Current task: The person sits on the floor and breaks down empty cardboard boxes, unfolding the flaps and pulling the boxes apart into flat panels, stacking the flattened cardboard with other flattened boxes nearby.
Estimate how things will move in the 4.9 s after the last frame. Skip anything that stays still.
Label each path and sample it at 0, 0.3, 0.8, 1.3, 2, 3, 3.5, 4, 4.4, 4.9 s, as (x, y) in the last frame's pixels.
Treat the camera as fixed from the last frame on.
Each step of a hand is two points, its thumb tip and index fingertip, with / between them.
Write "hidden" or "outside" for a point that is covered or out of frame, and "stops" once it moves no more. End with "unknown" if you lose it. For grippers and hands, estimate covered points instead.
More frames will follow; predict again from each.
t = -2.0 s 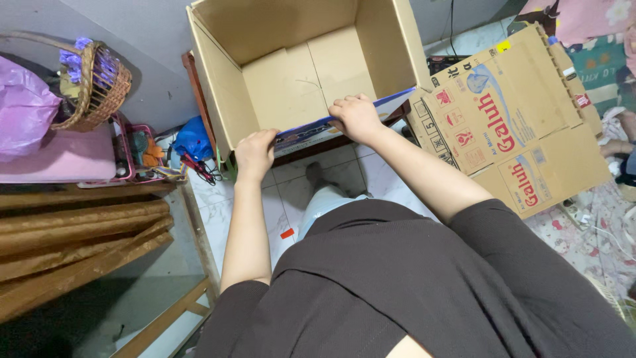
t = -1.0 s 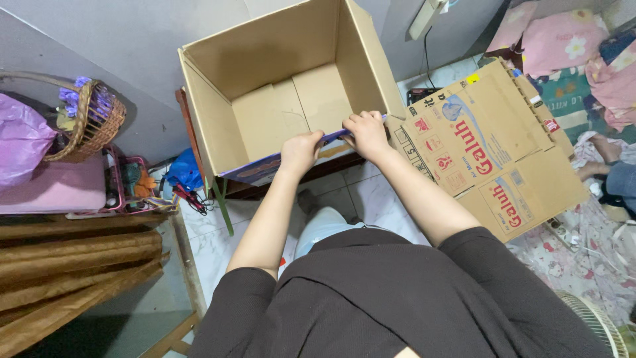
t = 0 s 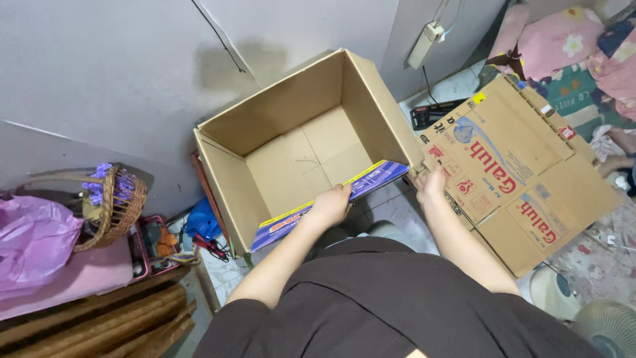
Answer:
open cardboard box with purple Sukitaro print: (303, 151) (304, 150) (304, 148) (296, 152) (292, 154) stops
left hand: (350, 204)/(347, 190) (367, 196)/(360, 177) (368, 158)/(361, 136) (347, 152)/(323, 124) (373, 142)/(343, 119) (379, 125)/(357, 109) (378, 123)/(354, 111) (377, 120)/(356, 109) (388, 134)/(357, 113) (386, 129)/(356, 107)
right hand: (436, 155)/(432, 153) (447, 156)/(424, 146) (443, 151)/(429, 133) (366, 179)/(361, 153) (380, 170)/(386, 144) (391, 165)/(383, 153) (386, 162)/(386, 163) (387, 159)/(385, 156) (385, 155)/(381, 154) (382, 150)/(381, 148)

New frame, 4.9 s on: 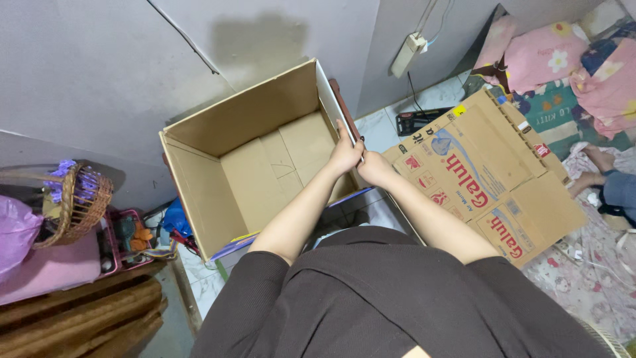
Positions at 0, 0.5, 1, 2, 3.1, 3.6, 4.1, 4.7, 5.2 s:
open cardboard box with purple Sukitaro print: (264, 159) (263, 155) (267, 158) (280, 156) (286, 151) (297, 146) stops
left hand: (363, 138)/(334, 114) (328, 166)/(307, 146) (214, 228)/(197, 217) (181, 248)/(195, 243) (249, 200)/(205, 186) (247, 203)/(217, 185) (242, 206)/(217, 186) (241, 212)/(220, 187) (245, 215)/(224, 191)
right hand: (357, 159)/(357, 156) (352, 151)/(350, 137) (327, 172)/(318, 155) (233, 233)/(213, 222) (261, 210)/(253, 185) (227, 193)/(234, 167) (198, 184)/(217, 146) (202, 181)/(208, 157) (196, 172)/(198, 163)

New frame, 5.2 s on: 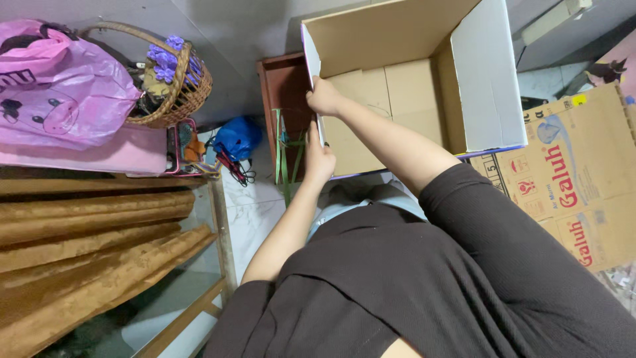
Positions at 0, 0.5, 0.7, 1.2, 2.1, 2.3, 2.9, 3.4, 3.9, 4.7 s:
open cardboard box with purple Sukitaro print: (409, 85) (410, 85) (410, 83) (403, 89) (386, 94) (373, 95) (329, 99) (312, 104) (320, 101) (337, 98)
left hand: (324, 147)/(312, 116) (322, 145)/(311, 112) (321, 144)/(309, 112) (324, 141)/(318, 115) (356, 178)/(351, 166) (357, 176)/(357, 164) (415, 126)/(415, 128) (391, 105)/(396, 112) (362, 102)/(369, 111) (406, 82)/(417, 64)
right hand: (298, 84)/(300, 76) (302, 85)/(291, 71) (293, 85)/(293, 77) (347, 148)/(341, 141) (420, 135)/(422, 130) (413, 135)/(412, 128) (428, 136)/(435, 109) (411, 146)/(414, 115) (410, 141)/(419, 114) (399, 157)/(397, 144)

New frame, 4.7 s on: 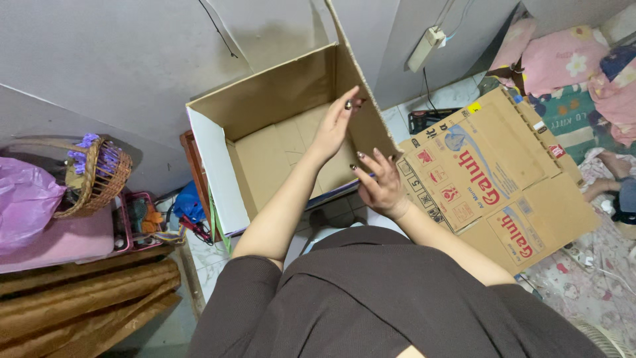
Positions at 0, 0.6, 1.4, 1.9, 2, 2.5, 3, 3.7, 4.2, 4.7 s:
open cardboard box with purple Sukitaro print: (288, 137) (284, 145) (284, 147) (289, 152) (289, 153) (287, 155) (295, 138) (319, 115) (352, 110) (366, 112)
left hand: (349, 109)/(356, 91) (375, 121)/(350, 100) (377, 121)/(353, 101) (380, 117)/(351, 100) (373, 110)/(348, 95) (371, 108)/(347, 91) (354, 141)/(342, 125) (261, 188)/(249, 170) (291, 187)/(275, 158) (306, 189)/(288, 161)
right hand: (364, 180)/(356, 168) (374, 161)/(378, 142) (368, 138)/(368, 139) (364, 140)/(369, 139) (363, 132)/(367, 129) (365, 125)/(365, 126) (367, 107)/(369, 90) (317, 174)/(309, 162) (281, 161)/(281, 158) (292, 156)/(296, 179)

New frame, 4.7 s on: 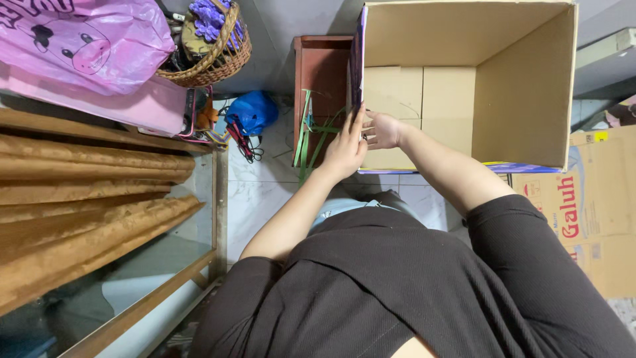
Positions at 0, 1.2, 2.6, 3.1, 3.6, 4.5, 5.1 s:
open cardboard box with purple Sukitaro print: (463, 87) (459, 77) (459, 83) (457, 87) (440, 91) (435, 99) (430, 90)
left hand: (362, 142)/(360, 106) (361, 131)/(354, 96) (353, 143)/(331, 114) (356, 147)/(343, 116) (347, 134)/(331, 108) (341, 137)/(329, 113) (337, 127)/(326, 102)
right hand: (359, 103)/(350, 127) (451, 85)/(440, 94) (347, 84)/(351, 85) (342, 71)/(345, 77) (330, 73)/(334, 83) (326, 40)/(336, 59) (375, 133)/(385, 133)

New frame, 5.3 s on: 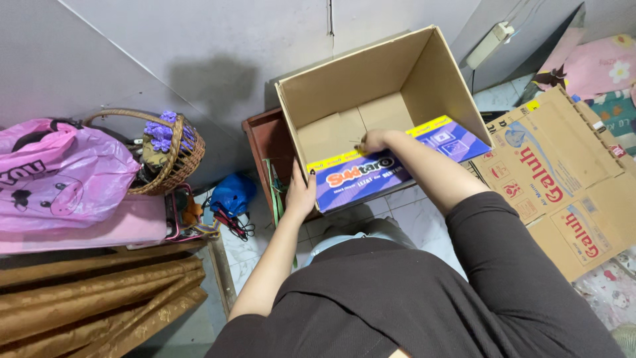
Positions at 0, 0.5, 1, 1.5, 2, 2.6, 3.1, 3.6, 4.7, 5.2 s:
open cardboard box with purple Sukitaro print: (380, 119) (372, 119) (368, 117) (370, 134) (361, 129) (361, 130) (363, 130) (356, 134) (348, 130) (355, 131)
left hand: (314, 172)/(293, 155) (295, 165)/(284, 146) (279, 178)/(289, 164) (307, 221)/(309, 201) (331, 190)/(321, 170) (345, 203)/(338, 195) (351, 209)/(353, 203) (362, 209)/(369, 202) (377, 194)/(385, 185) (367, 208)/(369, 190)
right hand: (351, 152)/(357, 149) (359, 114)/(365, 108) (387, 140)/(382, 123) (443, 195)/(433, 178) (416, 227)/(407, 188) (403, 182)/(406, 170) (398, 192)/(398, 189) (380, 207)/(381, 196) (417, 184)/(421, 176) (457, 170)/(458, 156)

